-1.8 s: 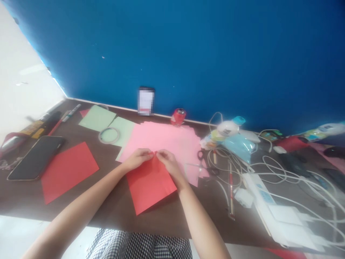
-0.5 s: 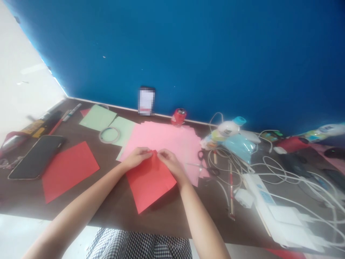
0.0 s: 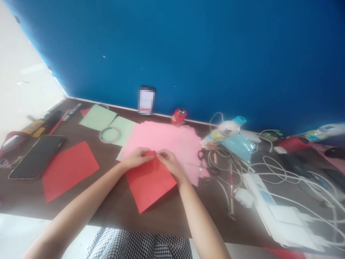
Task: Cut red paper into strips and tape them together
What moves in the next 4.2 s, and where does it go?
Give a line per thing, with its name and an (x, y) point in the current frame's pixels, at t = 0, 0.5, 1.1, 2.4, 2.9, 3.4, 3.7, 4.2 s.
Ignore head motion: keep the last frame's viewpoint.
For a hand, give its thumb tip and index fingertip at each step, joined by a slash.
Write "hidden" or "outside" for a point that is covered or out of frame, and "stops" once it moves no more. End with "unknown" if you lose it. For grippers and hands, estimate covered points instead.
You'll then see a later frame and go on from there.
red paper sheet: (151, 181) (150, 181) (149, 179) (147, 182) (147, 183) (149, 168) (151, 152) (151, 153)
left hand: (154, 156)/(151, 159) (154, 155)/(151, 159) (152, 153)/(151, 157) (151, 158)/(153, 157) (153, 161)/(154, 158) (148, 150)/(146, 138) (146, 146)/(133, 131) (146, 142)/(146, 143)
right hand: (158, 154)/(157, 156) (158, 155)/(156, 157) (158, 156)/(157, 157) (155, 157)/(155, 158) (156, 158)/(155, 160) (160, 152)/(160, 154) (169, 147)/(168, 147) (169, 147)/(169, 148)

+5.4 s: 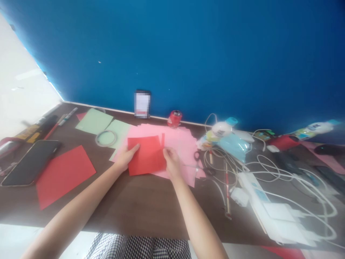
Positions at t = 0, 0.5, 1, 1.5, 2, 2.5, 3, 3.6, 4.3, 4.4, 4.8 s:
red paper sheet: (146, 155) (147, 156) (146, 156) (146, 155) (146, 155) (145, 153) (146, 151) (146, 150) (144, 149) stops
thin red paper strip: (163, 145) (164, 146) (166, 145) (163, 144) (163, 143) (164, 149) (167, 151) stops

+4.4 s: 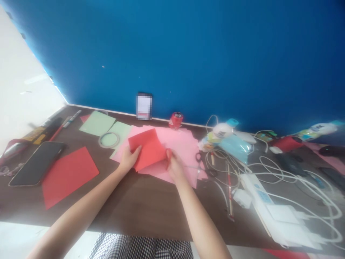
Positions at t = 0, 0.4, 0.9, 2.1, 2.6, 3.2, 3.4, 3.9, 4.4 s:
red paper sheet: (147, 150) (146, 149) (145, 148) (143, 146) (145, 147) (147, 140) (153, 139) (152, 138) (143, 143)
thin red paper strip: (169, 155) (170, 155) (172, 155) (171, 149) (162, 148) stops
left hand: (141, 146)/(140, 145) (140, 146)/(140, 145) (138, 145)/(138, 145) (137, 143)/(136, 141) (139, 144)/(138, 142) (135, 140)/(141, 138) (151, 155)/(152, 144) (153, 157)/(151, 153) (153, 156)/(153, 153)
right hand: (169, 150)/(167, 151) (169, 148)/(171, 151) (173, 148)/(172, 150) (178, 150)/(177, 149) (168, 154)/(166, 153) (166, 152)/(165, 153) (164, 152)/(163, 153) (156, 157)/(154, 158) (156, 158)/(153, 159)

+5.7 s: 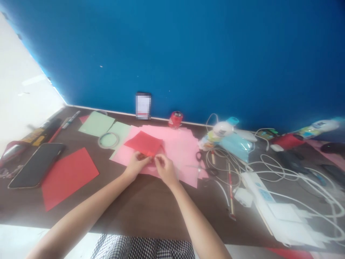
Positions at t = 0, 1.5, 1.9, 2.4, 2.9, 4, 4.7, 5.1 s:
red paper sheet: (144, 144) (146, 148) (152, 164) (147, 181) (144, 185) (149, 185) (149, 187) (148, 189)
left hand: (153, 157)/(152, 157) (156, 163)/(157, 155) (146, 156)/(152, 154) (147, 157)/(150, 154) (148, 159)/(151, 163) (149, 157)/(152, 159) (150, 156)/(151, 161) (149, 162)/(152, 164)
right hand: (157, 158)/(154, 158) (178, 149)/(175, 146) (165, 154)/(165, 152) (159, 158)/(158, 157) (155, 159)/(153, 159) (156, 158)/(154, 159) (154, 160)/(153, 161) (154, 162)/(152, 163)

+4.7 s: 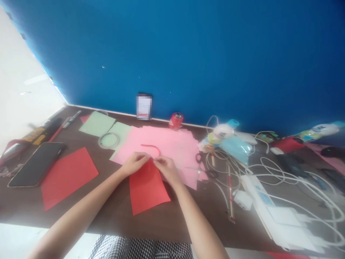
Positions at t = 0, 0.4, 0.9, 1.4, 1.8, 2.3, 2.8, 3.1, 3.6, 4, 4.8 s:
red paper sheet: (148, 188) (147, 190) (144, 189) (146, 185) (147, 185) (147, 186) (141, 190) (142, 189) (144, 190) (143, 190) (146, 174)
left hand: (150, 157)/(151, 162) (149, 163)/(152, 165) (146, 164)/(148, 166) (146, 160)/(149, 162) (146, 159)/(150, 161) (146, 161)/(151, 161) (149, 162)/(151, 165) (149, 160)/(150, 165) (150, 160)/(151, 164) (149, 159)/(151, 164) (146, 151)/(146, 155)
right hand: (154, 161)/(153, 162) (154, 163)/(152, 164) (154, 166)/(152, 167) (152, 163)/(151, 164) (153, 162)/(152, 164) (155, 161)/(154, 159) (154, 161)/(153, 161) (154, 160)/(152, 161) (155, 160)/(153, 161) (155, 160)/(153, 160) (163, 153)/(162, 154)

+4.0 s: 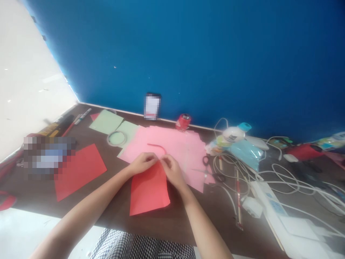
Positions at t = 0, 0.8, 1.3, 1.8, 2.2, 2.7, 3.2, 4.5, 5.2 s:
red paper sheet: (149, 189) (153, 174) (154, 175) (154, 175) (154, 174) (154, 173) (156, 173) (156, 170) (152, 179)
left hand: (156, 159)/(157, 164) (153, 151)/(153, 154) (153, 151)/(153, 155) (153, 151)/(152, 155) (152, 151)/(152, 155) (152, 150)/(152, 154) (151, 150)/(151, 153) (150, 146)/(150, 146) (155, 159)/(157, 150)
right hand: (162, 160)/(160, 160) (170, 154)/(169, 155) (169, 154)/(168, 154) (169, 154)/(167, 155) (168, 154)/(167, 154) (168, 155)/(166, 155) (168, 155)/(167, 154) (169, 155)/(168, 154) (164, 159)/(162, 161)

